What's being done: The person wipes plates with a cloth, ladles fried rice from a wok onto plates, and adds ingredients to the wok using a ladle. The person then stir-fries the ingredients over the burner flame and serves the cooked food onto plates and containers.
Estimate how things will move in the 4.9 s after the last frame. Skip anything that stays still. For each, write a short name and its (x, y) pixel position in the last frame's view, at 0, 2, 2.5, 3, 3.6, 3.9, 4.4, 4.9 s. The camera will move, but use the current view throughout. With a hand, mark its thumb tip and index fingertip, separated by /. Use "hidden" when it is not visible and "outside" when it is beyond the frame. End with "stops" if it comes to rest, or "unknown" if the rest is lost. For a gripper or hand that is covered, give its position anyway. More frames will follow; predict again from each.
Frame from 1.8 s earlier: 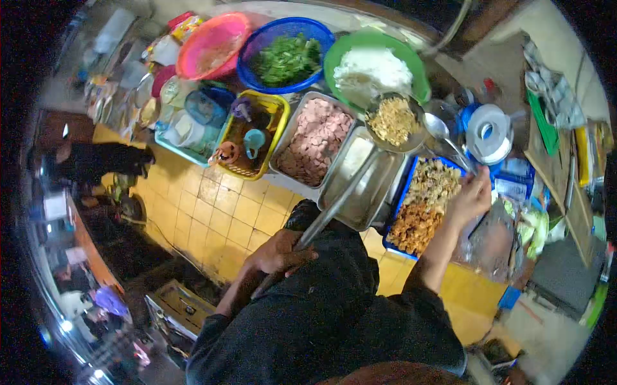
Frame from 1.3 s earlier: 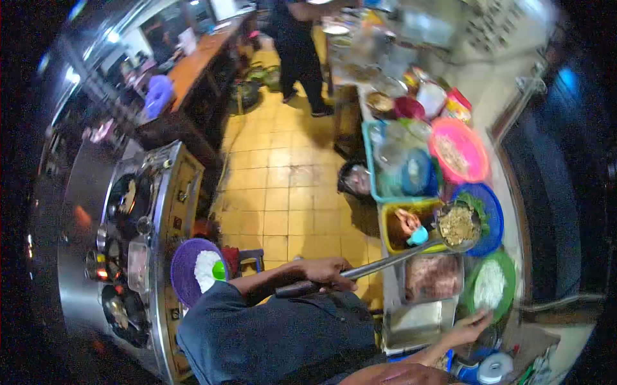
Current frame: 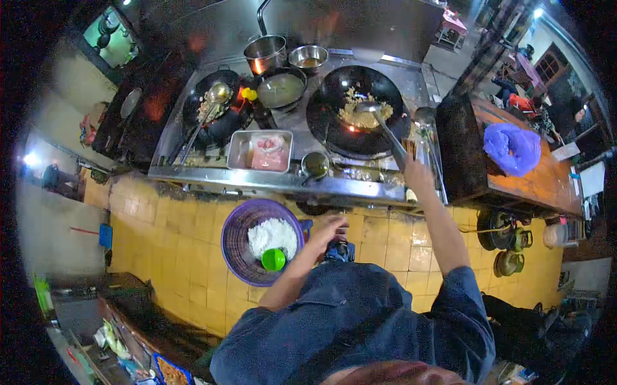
long-handled metal ladle: (388, 133) (390, 129) (395, 120) (399, 132) (391, 113) (404, 124) (387, 121) (401, 132)
black wok with handle: (358, 108) (364, 104) (363, 113) (367, 111) (363, 101) (363, 102) (361, 102) (369, 115)
left hand: (344, 215)/(346, 219) (373, 161)/(370, 163) (394, 140)/(396, 144) (395, 149)/(396, 155) (375, 153)/(372, 156) (376, 152)/(373, 153) (374, 152)/(377, 156) (404, 165)/(403, 169)
right hand: (408, 165)/(412, 153) (407, 151)/(406, 151) (426, 140)/(422, 134) (438, 165)/(428, 147) (413, 148)/(413, 133) (406, 161)/(408, 147) (408, 153)/(406, 140) (436, 167)/(431, 150)

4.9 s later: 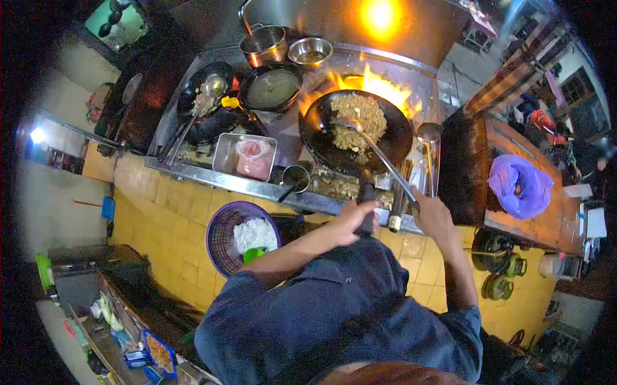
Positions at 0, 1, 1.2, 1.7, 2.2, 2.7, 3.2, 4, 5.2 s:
long-handled metal ladle: (384, 160) (369, 140) (382, 152) (388, 161) (391, 141) (379, 152) (386, 158) (403, 144) (387, 166)
black wok with handle: (357, 130) (355, 111) (348, 131) (345, 121) (350, 111) (345, 129) (343, 119) (356, 110) (381, 131)
left hand: (377, 203)/(374, 207) (365, 171)/(366, 176) (374, 165)/(373, 173) (364, 188)/(362, 193) (354, 175)/(350, 170) (376, 169)/(374, 177) (363, 179)/(363, 188) (357, 175)/(355, 177) (372, 191)/(369, 195)
right hand: (417, 208)/(416, 186) (398, 166)/(402, 162) (430, 191)/(422, 174) (426, 202)/(419, 181) (406, 162)/(409, 158) (424, 191)/(416, 170) (419, 200)/(413, 175) (395, 186)/(399, 177) (408, 206)/(410, 197)

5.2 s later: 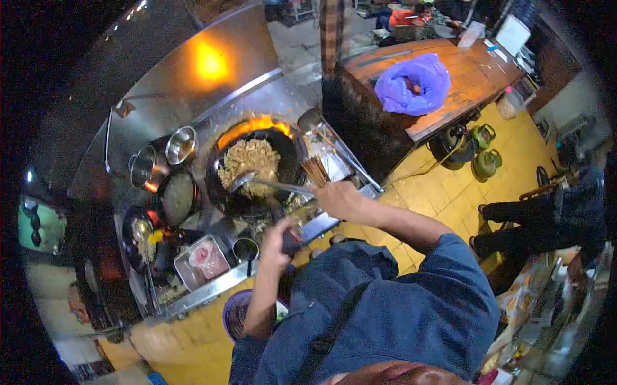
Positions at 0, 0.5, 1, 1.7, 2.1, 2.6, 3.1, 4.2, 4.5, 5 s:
long-handled metal ladle: (281, 187) (271, 173) (267, 172) (282, 168) (272, 162) (265, 173) (263, 181) (271, 161) (284, 174) (372, 191)
black wok with handle: (253, 168) (238, 162) (233, 186) (237, 183) (237, 162) (235, 163) (235, 176) (242, 157) (244, 156) (328, 163)
left hand: (287, 215)/(289, 220) (278, 210)/(278, 214) (270, 198)/(275, 206) (284, 223)/(288, 229) (274, 208)/(274, 210) (276, 211)/(275, 211) (273, 202)/(274, 206) (280, 206)/(278, 208) (281, 205)/(281, 209) (325, 272)/(320, 270)
right hand: (325, 198)/(321, 191) (299, 179)/(300, 176) (310, 169)/(306, 160) (336, 177)/(318, 166) (312, 184)/(304, 169) (296, 192)/(295, 183) (315, 182)/(299, 173) (321, 189)/(309, 170) (322, 204)/(316, 186) (393, 250)/(399, 233)

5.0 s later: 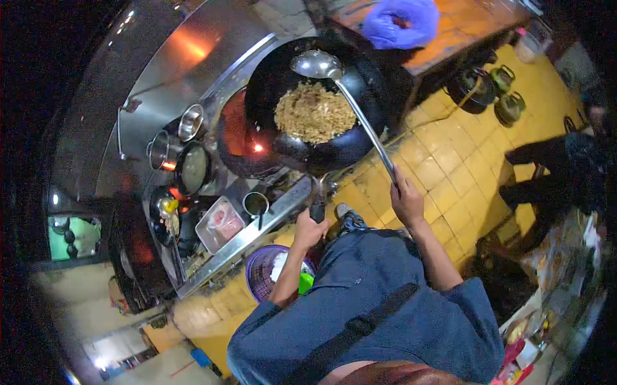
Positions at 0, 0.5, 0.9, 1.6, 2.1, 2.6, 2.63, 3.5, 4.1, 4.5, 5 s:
long-handled metal ladle: (364, 123) (506, 236) (471, 282) (560, 255) (597, 216) (603, 201) (602, 201) (598, 208) (600, 208) (602, 202) (585, 181)
black wok with handle: (316, 104) (494, 169) (500, 241) (571, 208) (593, 172) (592, 152) (591, 150) (585, 146) (587, 147) (586, 146) (591, 147)
left hand: (328, 216)/(323, 215) (434, 236)/(432, 228) (447, 255)/(444, 250) (530, 223)/(530, 217) (567, 189)/(567, 183) (577, 176)/(576, 171) (577, 175)/(576, 170) (573, 172)/(572, 168) stops
right hand: (398, 187)/(400, 166) (477, 283)/(492, 274) (456, 307)/(456, 301) (545, 281)/(546, 274) (591, 240)/(591, 233) (598, 209)/(598, 207) (597, 210)/(598, 207) (591, 220)/(594, 217) (593, 219)/(597, 216) (592, 220)/(597, 216) (582, 217)/(586, 209)

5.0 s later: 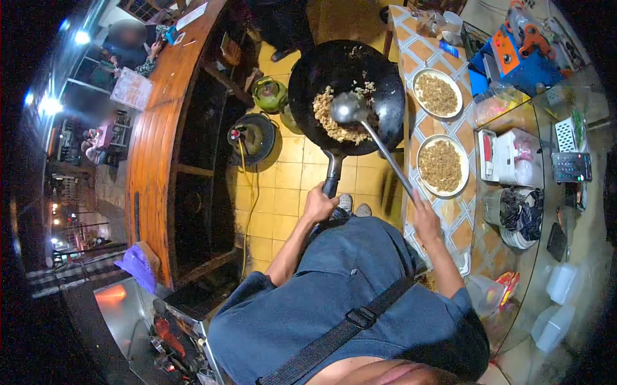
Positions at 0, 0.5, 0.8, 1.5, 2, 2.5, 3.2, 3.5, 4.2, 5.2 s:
long-handled metal ladle: (384, 152) (388, 167) (401, 162) (459, 130) (467, 126) (461, 133) (392, 143) (367, 117) (384, 129) (301, 124)
black wok with handle: (346, 97) (361, 99) (363, 106) (355, 113) (357, 116) (363, 118) (351, 120) (362, 88) (360, 109) (320, 118)
left hand: (336, 197)/(328, 185) (347, 190)/(340, 183) (348, 194)/(343, 188) (346, 198)/(340, 196) (345, 200)/(339, 197) (346, 204)/(341, 200) (367, 203)/(362, 201) (436, 164)/(427, 165) (444, 178)/(438, 181) (377, 162)/(381, 170)
right hand: (417, 208)/(417, 188) (405, 219)/(406, 202) (413, 215)/(413, 201) (457, 168)/(462, 156) (463, 159)/(466, 151) (466, 190)/(463, 182) (440, 167)/(431, 152) (439, 117)/(428, 102) (466, 120)/(459, 108) (513, 114)/(510, 113)

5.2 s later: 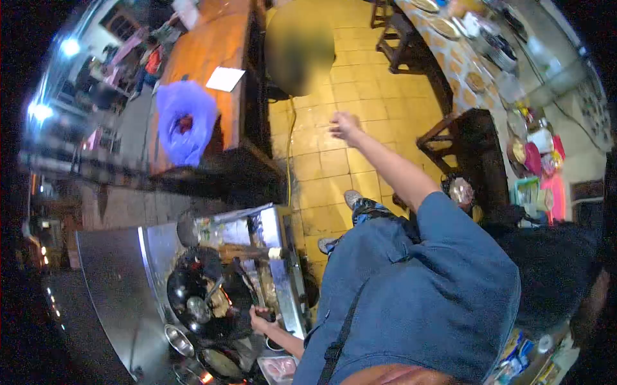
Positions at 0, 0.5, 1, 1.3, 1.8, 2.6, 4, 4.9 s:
clear plastic food container: (475, 81) (475, 81) (481, 86) (484, 97) (338, 146) (188, 290) hidden hidden
left hand: (253, 301)/(258, 305) (256, 298)/(254, 304) (302, 241)/(302, 256) (343, 192)/(342, 196) (317, 187)/(298, 174) (288, 344)/(294, 343) (349, 229)/(350, 227) (341, 313)/(341, 315)
right hand: (340, 109)/(338, 109) (489, 87)/(485, 89) (491, 82)/(489, 82) (498, 89)/(495, 90) (381, 165)/(353, 161) (197, 310)/(178, 301) (490, 82)/(485, 85) (217, 289)/(219, 286)

